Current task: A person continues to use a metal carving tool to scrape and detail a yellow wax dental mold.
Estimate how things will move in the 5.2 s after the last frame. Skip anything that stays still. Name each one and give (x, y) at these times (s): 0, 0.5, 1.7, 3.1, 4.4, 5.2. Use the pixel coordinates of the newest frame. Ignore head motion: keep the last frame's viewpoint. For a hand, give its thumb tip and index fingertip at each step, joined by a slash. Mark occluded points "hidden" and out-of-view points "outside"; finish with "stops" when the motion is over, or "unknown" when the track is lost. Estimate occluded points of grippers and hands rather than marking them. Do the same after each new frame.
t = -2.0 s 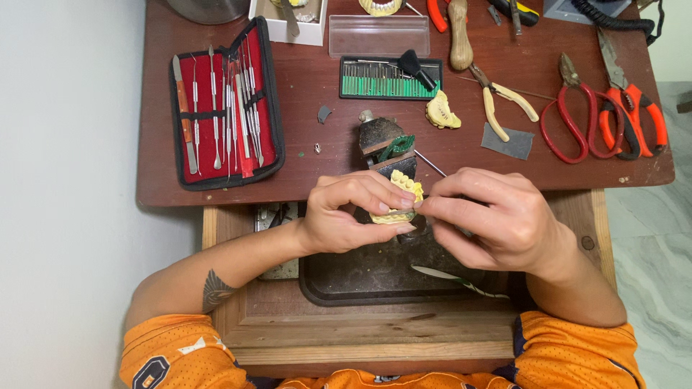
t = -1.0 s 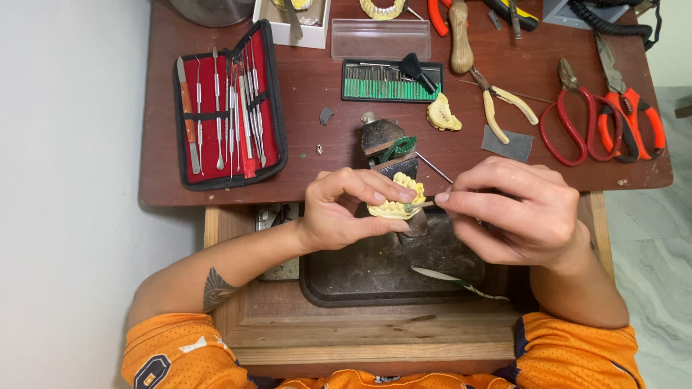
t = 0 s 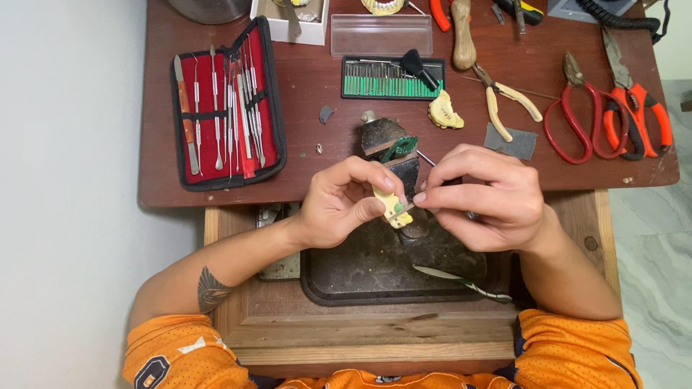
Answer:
yellow dental mold: (393, 207) (394, 209) (412, 223) (391, 203) (387, 198) (384, 193)
metal carving tool: (413, 205) (413, 209) (466, 234) (418, 201) (415, 200) (418, 190)
left hand: (382, 207)/(386, 189) (386, 208)/(396, 184) (402, 222)/(396, 218) (397, 213)/(400, 176) (397, 203)/(399, 172) (390, 196)/(395, 166)
right hand: (430, 197)/(419, 201) (427, 197)/(426, 212) (420, 238)/(430, 228) (431, 196)/(428, 204) (430, 196)/(426, 201) (434, 189)/(432, 198)

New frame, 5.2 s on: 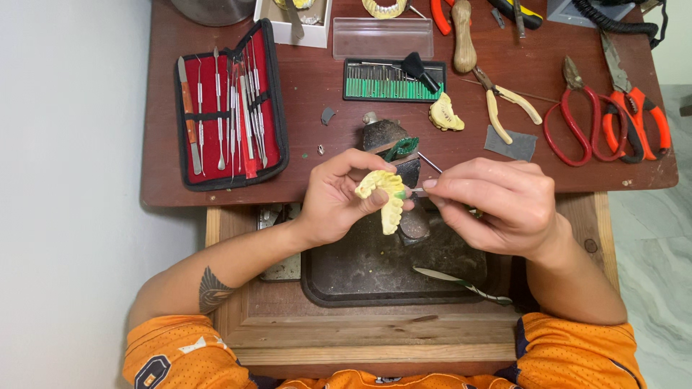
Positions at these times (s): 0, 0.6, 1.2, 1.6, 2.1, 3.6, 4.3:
left hand: (392, 197)/(396, 167) (400, 204)/(394, 172) (394, 205)/(385, 171) (398, 202)/(391, 170) (397, 197)/(390, 166) (398, 212)/(395, 173) (401, 213)/(395, 173)
right hand: (435, 189)/(433, 199) (429, 192)/(424, 202) (423, 191)/(417, 201) (429, 192)/(423, 202) stops

